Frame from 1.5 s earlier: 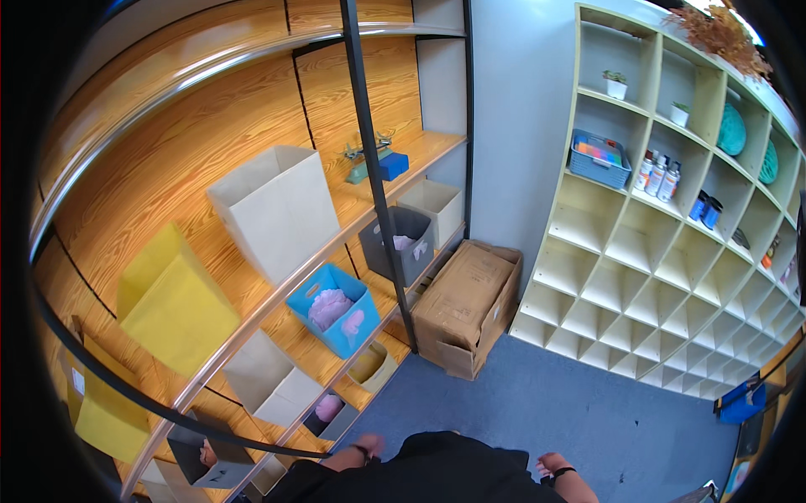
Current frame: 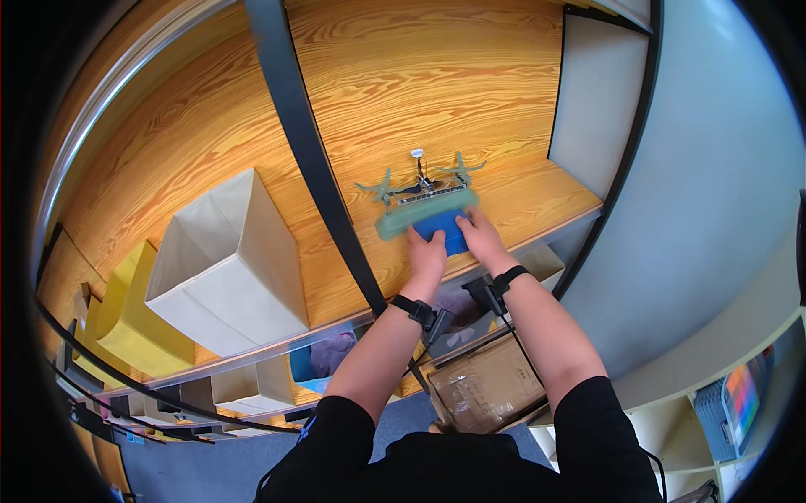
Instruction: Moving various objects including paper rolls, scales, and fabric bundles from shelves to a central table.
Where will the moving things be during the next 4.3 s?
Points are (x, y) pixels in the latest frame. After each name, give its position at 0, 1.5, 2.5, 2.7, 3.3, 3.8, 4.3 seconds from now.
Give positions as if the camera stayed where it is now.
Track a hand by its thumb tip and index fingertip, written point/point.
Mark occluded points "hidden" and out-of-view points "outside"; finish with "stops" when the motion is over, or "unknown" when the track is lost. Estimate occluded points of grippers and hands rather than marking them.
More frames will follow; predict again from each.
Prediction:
small blue box: (445, 231) outside outside hidden hidden hidden hidden
left hand: (441, 231)/(418, 221) outside outside unknown
right hand: (465, 218)/(471, 212) (322, 501)/(314, 492) outside unknown

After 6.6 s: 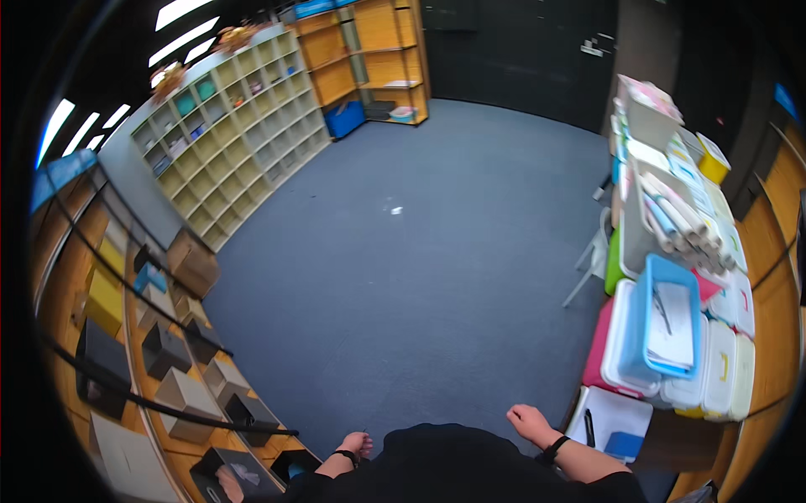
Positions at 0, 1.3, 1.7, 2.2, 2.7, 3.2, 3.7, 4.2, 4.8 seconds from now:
left hand: (366, 437)/(369, 438) (301, 378)/(308, 383) (243, 330)/(249, 332) (226, 291)/(231, 293) (216, 279)/(219, 282) (184, 249)/(186, 250) (162, 242)/(162, 243) (127, 233)/(125, 235) (109, 248)/(110, 258)
right hand: (512, 415)/(515, 415) (318, 251)/(323, 253) (328, 252)/(335, 254) (292, 220)/(296, 220) (255, 211)/(256, 212) (247, 208)/(250, 208) (179, 214)/(181, 215) (131, 223)/(132, 224) (113, 243)/(114, 246)

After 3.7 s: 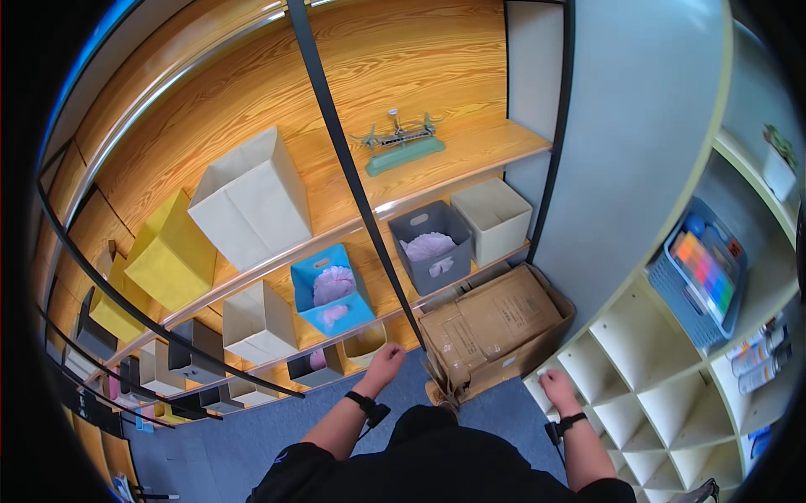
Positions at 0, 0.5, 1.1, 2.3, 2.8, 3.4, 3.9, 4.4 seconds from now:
green balance scale: (403, 147) (403, 147) (401, 147) (431, 140) (467, 168) (429, 270) (324, 408) (243, 495)
left hand: (404, 353)/(404, 353) (421, 199)/(414, 189) (374, 140)/(356, 156) (382, 136)/(388, 138) (416, 152)/(422, 158) (375, 299)/(360, 278) (292, 437)/(295, 438) outside
right hand: (544, 376)/(544, 380) (487, 185)/(489, 192) (441, 127)/(440, 132) (466, 116)/(463, 114) (522, 156)/(524, 151) (483, 241)/(476, 231) (337, 358)/(328, 352) (229, 455)/(217, 447)

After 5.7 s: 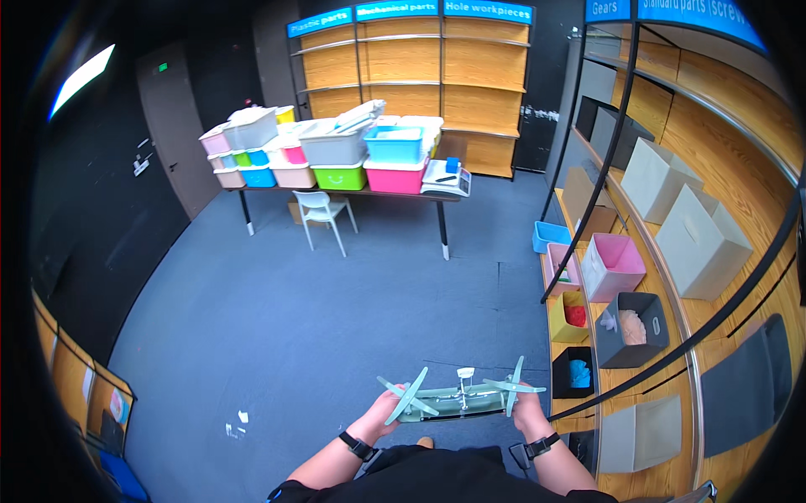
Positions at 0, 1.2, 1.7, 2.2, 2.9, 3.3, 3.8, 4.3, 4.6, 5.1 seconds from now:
green balance scale: (462, 399) (475, 197) (452, 173) (437, 184) (433, 192) (434, 191) (434, 189) (433, 190) (433, 190) (434, 183)
left hand: (409, 390)/(415, 390) (448, 197)/(451, 196) (435, 179)/(437, 180) (431, 187)/(432, 188) (429, 192)/(430, 193) (430, 189)/(429, 192) (432, 187)/(431, 190) (430, 194)/(432, 195) (431, 194)/(431, 197) (442, 212)/(441, 216)
right hand: (518, 378)/(506, 384) (500, 182)/(496, 187) (461, 154)/(461, 158) (435, 165)/(437, 169) (436, 175)/(437, 179) (436, 174)/(436, 178) (437, 173)/(437, 178) (438, 173)/(438, 175) (439, 171)/(440, 173) (443, 166)/(437, 166)

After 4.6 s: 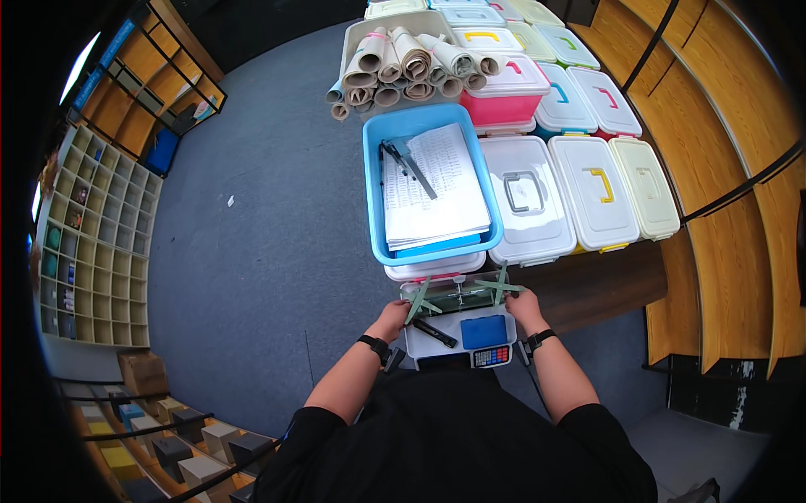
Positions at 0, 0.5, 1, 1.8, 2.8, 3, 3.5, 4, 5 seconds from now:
left hand: (413, 305)/(417, 303) (364, 337)/(369, 334) (299, 383)/(303, 384) (292, 429)/(297, 427) (214, 394)/(216, 392) (184, 380)/(187, 379) (167, 362)/(173, 362) (169, 360)/(173, 362) (137, 364)/(138, 361)
right hand: (508, 293)/(508, 296) (512, 300)/(512, 287) (502, 311)/(505, 308) (340, 278)/(345, 277) (224, 274)/(229, 273) (208, 270)/(213, 271) (163, 267)/(166, 269) (152, 274)/(156, 272) (119, 305)/(121, 305)

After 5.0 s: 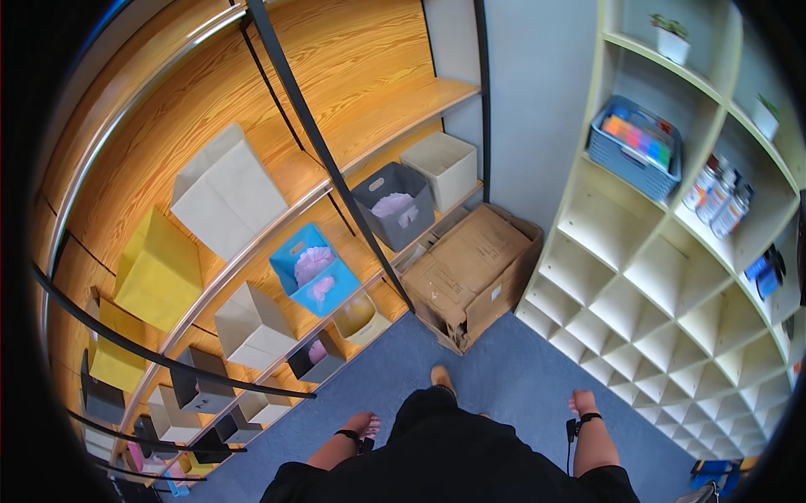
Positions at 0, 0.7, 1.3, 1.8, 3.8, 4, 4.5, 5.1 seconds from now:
dark gray bin with lilac fabric: (393, 206) (399, 204) (405, 211) (409, 213) (399, 420) (387, 457) outside outside
beige fabric bin: (441, 169) (441, 169) (441, 169) (441, 169) (441, 226) (434, 280) (340, 395) (255, 472)
left hand: (374, 415)/(378, 419) (390, 224)/(393, 238) (394, 245)/(396, 246) (411, 248)/(416, 247) (446, 457)/(452, 447) (438, 481)/(443, 474) outside outside
right hand: (574, 390)/(569, 397) (554, 387)/(549, 393) (564, 346)/(563, 352) (552, 334)/(551, 340) (460, 265)/(454, 252) (456, 303)/(450, 301) (367, 386)/(367, 391) (276, 461)/(280, 463)

